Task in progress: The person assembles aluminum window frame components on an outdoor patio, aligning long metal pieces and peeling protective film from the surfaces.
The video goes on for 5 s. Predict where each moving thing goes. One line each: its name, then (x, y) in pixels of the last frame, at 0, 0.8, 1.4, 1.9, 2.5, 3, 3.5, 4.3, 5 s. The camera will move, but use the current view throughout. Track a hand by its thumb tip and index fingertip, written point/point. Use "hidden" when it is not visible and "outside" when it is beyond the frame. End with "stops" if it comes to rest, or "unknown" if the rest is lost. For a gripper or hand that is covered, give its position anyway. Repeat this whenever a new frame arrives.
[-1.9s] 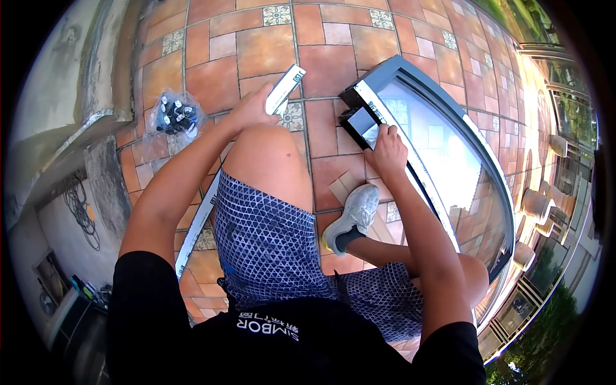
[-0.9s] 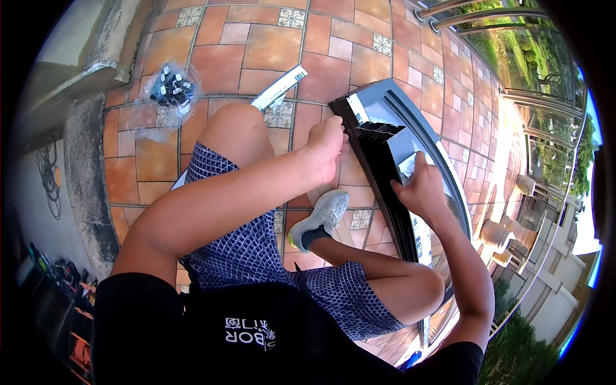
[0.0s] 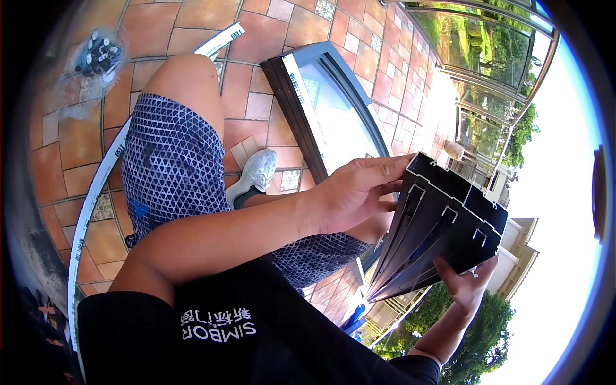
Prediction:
long grey aluminum jamb profile with white film: (104, 168) (104, 168) (104, 168) (104, 168) (104, 168) (104, 168) (104, 168) (100, 168) (121, 168)
dark hollow aluminum track profile with white film: (428, 236) (423, 231) (425, 230) (425, 230) (418, 232) (424, 238) (411, 233) (371, 152) (318, 147)
left hand: (399, 159)/(421, 164) (383, 153)/(395, 151) (390, 145)/(402, 153) (392, 156)/(398, 166) (359, 154)/(375, 144) (383, 139)/(399, 152) outside (185, 73)/(188, 58) (198, 99)/(207, 73)
right hand: (435, 262)/(479, 228) (427, 246)/(453, 210) (426, 252)/(459, 223) (427, 254)/(463, 222) (422, 251)/(461, 220) (405, 258)/(439, 236) (408, 257)/(436, 239) (362, 145)/(380, 132) (292, 132)/(307, 117)

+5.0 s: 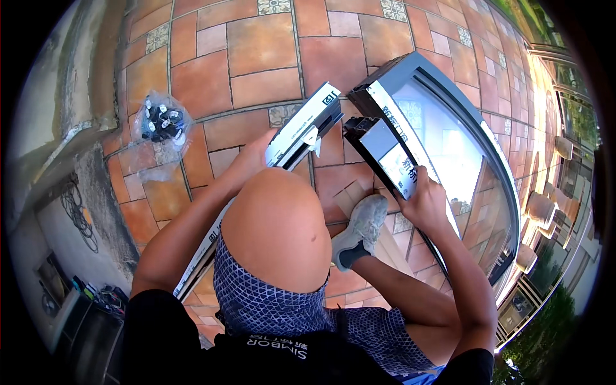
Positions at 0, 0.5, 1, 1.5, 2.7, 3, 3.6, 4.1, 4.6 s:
long grey aluminum jamb profile with white film: (217, 231) (299, 150) (294, 151) (275, 152) (245, 164) (232, 149) (229, 141) (252, 140) (254, 147)
dark hollow aluminum track profile with white film: (428, 212) (429, 199) (420, 204) (413, 210) (401, 195) (400, 191) (405, 197) (425, 205) (430, 214)
left hand: (282, 169)/(287, 132) (290, 179)/(294, 143) (293, 180)/(295, 144) (283, 182)/(287, 146) (268, 167)/(275, 135) (247, 152)/(252, 117) (231, 144)/(242, 112) (253, 138)/(256, 108) (257, 137)/(255, 114)
right hand: (399, 192)/(416, 172) (392, 186)/(407, 168) (386, 183)/(395, 167) (380, 178)/(388, 157) (381, 178)/(394, 154) (382, 171)/(393, 149) (386, 174)/(393, 151) (389, 176)/(406, 149) (386, 178)/(409, 150)

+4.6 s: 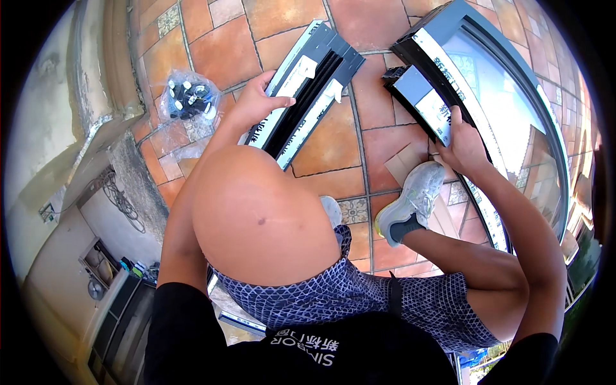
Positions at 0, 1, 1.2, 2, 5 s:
long grey aluminum jamb profile with white film: (292, 116) (219, 258) (188, 309) (186, 383) outside
dark hollow aluminum track profile with white film: (476, 183) (458, 161) stops
left hand: (293, 102)/(288, 79) (253, 137)/(260, 109) (234, 170)/(246, 134) (205, 312)/(221, 310) unknown
right hand: (433, 141)/(454, 111) (286, 180)/(291, 159) (272, 215)/(272, 191) outside unknown

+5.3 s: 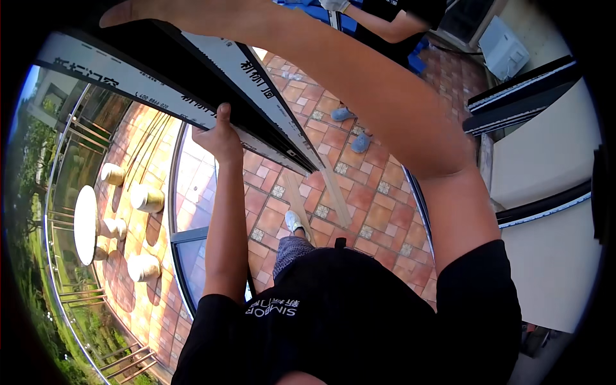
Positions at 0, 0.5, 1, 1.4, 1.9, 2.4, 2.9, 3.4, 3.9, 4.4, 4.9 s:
long grey aluminum jamb profile with white film: (231, 96) (286, 52) (284, 39) (288, 42) (288, 42) (291, 46) (298, 12) stops
long grey aluminum jamb profile with white film: (343, 36) (343, 36) (343, 36) (416, 26) (418, 39) (432, 63) (389, 13) (271, 30) (230, 88) (233, 141) outside
left hand: (232, 96)/(220, 97) (286, 72)/(278, 64) (287, 70)/(282, 61) (285, 65)/(281, 57) (289, 60)/(283, 52) (291, 60)/(283, 53) (337, 27)/(312, 4) (279, 26)/(265, 16) (226, 98)/(207, 100) (289, 189)/(256, 189) outside
right hand: (110, 33)/(156, 0) (275, 23)/(288, 24) (290, 31)/(304, 18) outside outside/(435, 4) (436, 25)/(461, 29) (361, 8)/(389, 2) (304, 43)/(306, 27) (270, 83)/(270, 92) (224, 91)/(220, 126) unknown

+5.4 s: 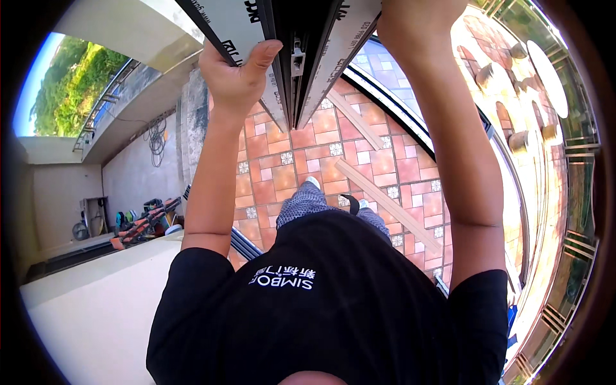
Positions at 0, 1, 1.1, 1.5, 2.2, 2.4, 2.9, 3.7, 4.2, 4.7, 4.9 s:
long grey aluminum jamb profile with white film: (298, 34) (131, 73) (131, 76) (122, 65) (107, 44) (109, 41) (111, 38) (107, 40) (107, 40) (106, 41) (104, 45)
left hand: (277, 45)/(256, 34) (150, 95)/(147, 100) (152, 97)/(150, 103) (127, 79)/(119, 83) (109, 49)/(98, 51) (111, 47)/(100, 50) (113, 45)/(102, 49) (110, 50)/(98, 51) stops

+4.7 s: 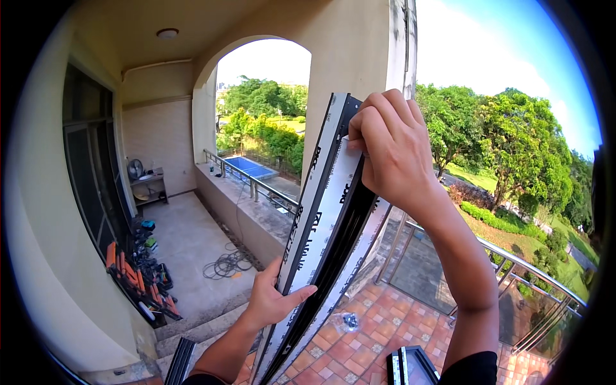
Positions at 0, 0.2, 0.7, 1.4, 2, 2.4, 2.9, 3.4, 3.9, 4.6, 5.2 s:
left hand: (314, 286)/(305, 259) (309, 279)/(300, 255) (313, 281)/(304, 257) (310, 279)/(299, 255) (310, 281)/(299, 259) (305, 279)/(295, 254) (303, 284)/(293, 256) (301, 285)/(291, 256) (301, 285)/(291, 259) (300, 288)/(291, 263) (302, 290)/(292, 265)
right hand: (361, 140)/(365, 137) (352, 171)/(357, 163) (358, 135)/(361, 133) (366, 130)/(366, 126) (345, 197)/(349, 194) (401, 152)/(410, 156) (403, 154)/(405, 160) (402, 144)/(402, 141) (388, 136)/(383, 139) (392, 135)/(384, 135) (394, 136)/(389, 140)

